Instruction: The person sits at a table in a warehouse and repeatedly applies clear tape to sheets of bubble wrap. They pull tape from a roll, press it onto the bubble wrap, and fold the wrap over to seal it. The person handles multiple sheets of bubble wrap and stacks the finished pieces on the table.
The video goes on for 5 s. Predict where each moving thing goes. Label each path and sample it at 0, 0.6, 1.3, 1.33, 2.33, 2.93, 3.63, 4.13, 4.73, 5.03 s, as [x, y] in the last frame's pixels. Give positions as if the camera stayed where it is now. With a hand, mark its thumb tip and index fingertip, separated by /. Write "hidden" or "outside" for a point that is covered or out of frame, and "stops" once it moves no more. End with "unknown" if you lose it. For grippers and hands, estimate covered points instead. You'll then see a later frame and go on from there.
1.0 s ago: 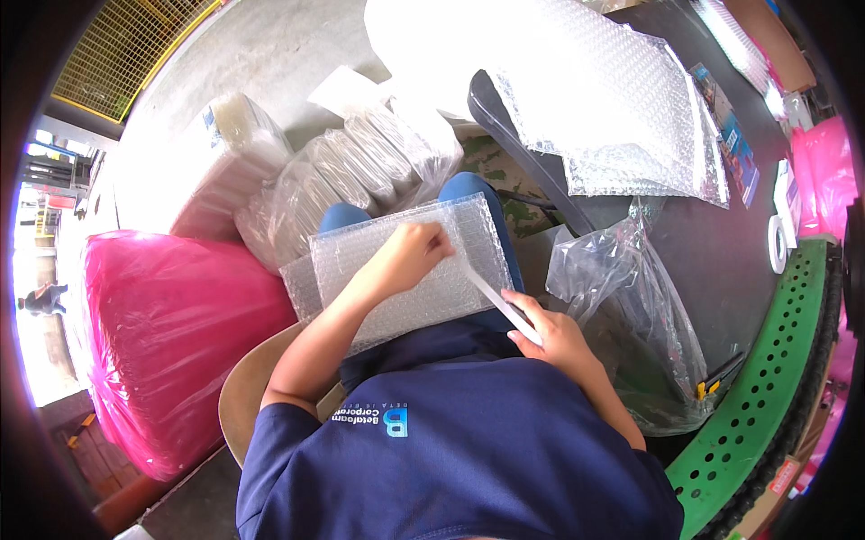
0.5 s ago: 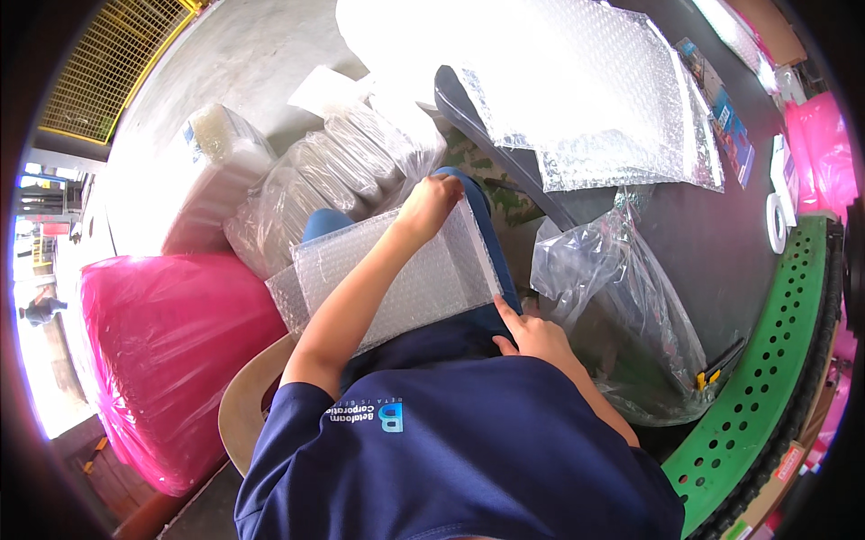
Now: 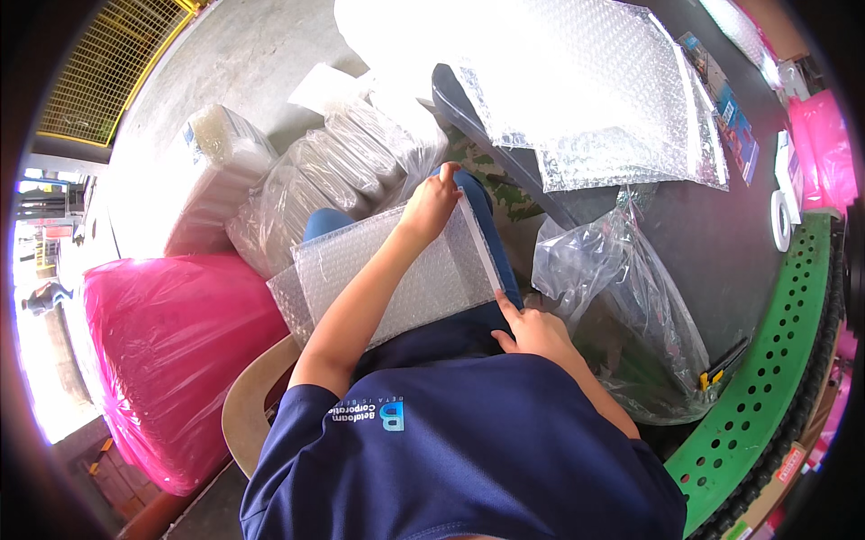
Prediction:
bubble wrap sheet: [399, 267] [398, 266] [397, 270] [398, 271] [390, 270] [386, 270] [389, 267] [386, 267] [373, 30] [492, 70]
white tape strip: [484, 261] [485, 259] [487, 261] [490, 265] [496, 284] [492, 294] [528, 292] [534, 283] stops
left hand: [457, 194]/[452, 169] [458, 194]/[451, 168] [467, 203]/[460, 180] [474, 223]/[471, 201] [492, 288]/[494, 283] [489, 284]/[491, 281] [490, 293]/[492, 282] [449, 295]/[458, 277] [490, 14]/outside [602, 276]/[632, 259]
right hand: [495, 337]/[500, 290] [495, 334]/[502, 288] [503, 327]/[505, 291] [506, 324]/[508, 293] [499, 291]/[502, 284] [495, 296]/[499, 297] [525, 294]/[525, 293] [538, 278]/[527, 278] [520, 278]/[506, 284] [550, 270]/[531, 265]

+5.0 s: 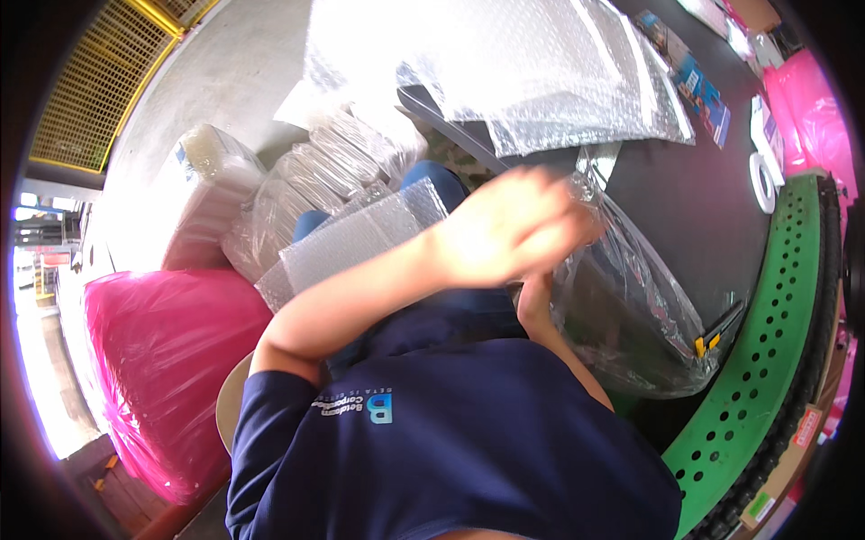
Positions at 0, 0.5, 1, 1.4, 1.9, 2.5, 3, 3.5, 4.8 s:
white tape strip: [517, 267] [518, 267] [478, 267] [480, 295] [468, 267] [452, 264] [437, 250] [441, 242] [431, 225]
left hand: [568, 237]/[592, 213] [511, 270]/[509, 259] [479, 273]/[480, 263] [467, 308]/[474, 282] [428, 284]/[439, 223] [438, 271]/[428, 232] [411, 239]/[410, 234] [408, 222]/[408, 214] [401, 194]/[401, 188]
right hand: [530, 252]/[511, 249] [523, 252]/[512, 230] [507, 286]/[506, 261] [497, 265]/[488, 258] [487, 262]/[485, 259] [476, 276]/[472, 269] [448, 269]/[481, 217] [466, 260]/[463, 236] [453, 255]/[460, 250]

